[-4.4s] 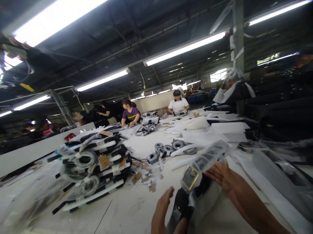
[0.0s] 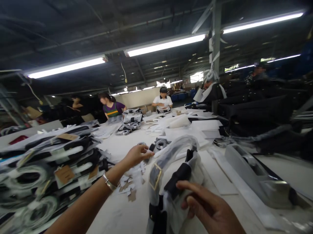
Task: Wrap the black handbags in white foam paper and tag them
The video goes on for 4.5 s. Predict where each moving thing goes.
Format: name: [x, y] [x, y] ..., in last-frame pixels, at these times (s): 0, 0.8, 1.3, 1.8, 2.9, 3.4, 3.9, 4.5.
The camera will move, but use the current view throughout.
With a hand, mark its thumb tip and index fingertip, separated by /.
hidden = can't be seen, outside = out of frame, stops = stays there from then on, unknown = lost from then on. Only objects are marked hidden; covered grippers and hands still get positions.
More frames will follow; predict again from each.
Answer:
black handbag in white foam wrap: [177, 189] [180, 207] [183, 193] [180, 183] [180, 224] [167, 230] [168, 233] [171, 225]
coiled strap in clear plastic: [143, 148] [171, 164] [168, 156] [166, 158] [172, 175] hidden hidden hidden
strip of clear tape: hidden hidden hidden hidden [184, 179] [184, 183] [185, 189] [188, 188]
left hand: [154, 153]/[149, 153] [170, 147]/[174, 163] [166, 147]/[165, 147] [161, 153]/[158, 144] [182, 169]/[178, 166] [187, 179]/[184, 163] [185, 178]/[181, 161] [179, 172]/[151, 140]
right hand: [185, 191]/[177, 180] [178, 154]/[172, 144] [240, 171]/[227, 163] [290, 186]/[295, 188] [191, 190]/[188, 191] [183, 183]/[174, 176] [187, 182]/[179, 174] [183, 169]/[173, 176]

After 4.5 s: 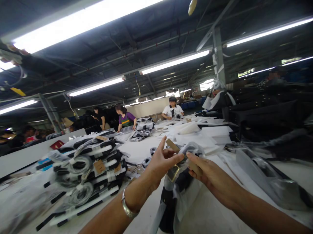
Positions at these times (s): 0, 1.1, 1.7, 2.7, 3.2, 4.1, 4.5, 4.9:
black handbag in white foam wrap: [181, 189] [182, 185] [191, 180] [182, 190] [181, 190] [184, 193] [185, 194] [185, 188]
small white and brown card piece: [172, 146] [182, 154] hidden [186, 161] [183, 159] [190, 161] [189, 161] [186, 161]
strip of clear tape: hidden hidden hidden hidden [293, 177] [197, 166] [193, 164] [194, 163]
left hand: [185, 154]/[165, 138] [186, 157]/[188, 160] [183, 169]/[184, 152] [190, 156]/[180, 150] [188, 156]/[178, 150] [194, 162]/[185, 154] [192, 163]/[186, 155] [187, 158]/[182, 153]
right hand: [188, 152]/[182, 160] [188, 157]/[186, 162] [191, 157]/[188, 161] [274, 167]/[278, 175] [300, 171]/[292, 174] [200, 166]/[198, 174] [191, 163]/[196, 174] [200, 161]/[200, 169]

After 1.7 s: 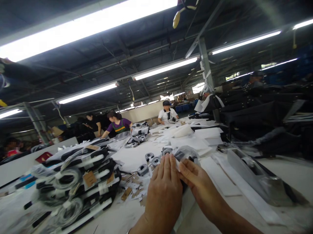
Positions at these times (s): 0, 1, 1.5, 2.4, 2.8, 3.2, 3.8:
black handbag in white foam wrap: [186, 185] [179, 195] [179, 195] [180, 199] [179, 199] [180, 194] [179, 199]
strip of clear tape: hidden hidden [277, 175] [187, 171] [185, 170] [186, 168] hidden
left hand: [174, 175]/[175, 157] [180, 162]/[172, 156] [179, 161]/[170, 155] [184, 168]/[176, 159] [182, 169]/[177, 160] [177, 164]/[174, 158] [178, 167]/[171, 162]
right hand: [181, 163]/[178, 167] [261, 165]/[266, 173] [281, 168]/[276, 172] [189, 172]/[188, 179] [182, 169]/[187, 180] [190, 166]/[192, 174] [189, 166]/[192, 152]

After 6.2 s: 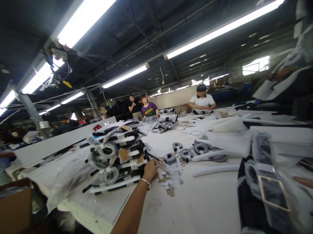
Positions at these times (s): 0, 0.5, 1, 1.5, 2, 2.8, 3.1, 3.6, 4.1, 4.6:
brown hang tag with string: [157, 165] [163, 149] [190, 174] [199, 179] [201, 184] hidden hidden outside outside outside
left hand: [159, 164]/[156, 161] [158, 139]/[157, 141] [190, 129]/[184, 133] [191, 132]/[186, 137] [208, 151]/[202, 157] [252, 201]/[248, 199] outside/[278, 231] [240, 211]/[243, 221] outside/[275, 225] outside

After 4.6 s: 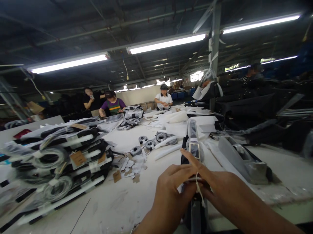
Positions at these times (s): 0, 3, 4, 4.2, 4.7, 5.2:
black handbag in white foam wrap: [195, 189] [44, 127] [64, 124] [63, 123] [65, 124] [82, 108]
left hand: [199, 186]/[204, 171] [28, 117]/[26, 116] [45, 119]/[44, 121] [49, 122]/[45, 122] [46, 115]/[41, 120] [73, 111]/[77, 103]
right hand: [196, 182]/[181, 154] [18, 137]/[35, 135] [142, 167]/[141, 172] [143, 161]/[141, 165] [120, 163]/[120, 156] [116, 166]/[111, 158]

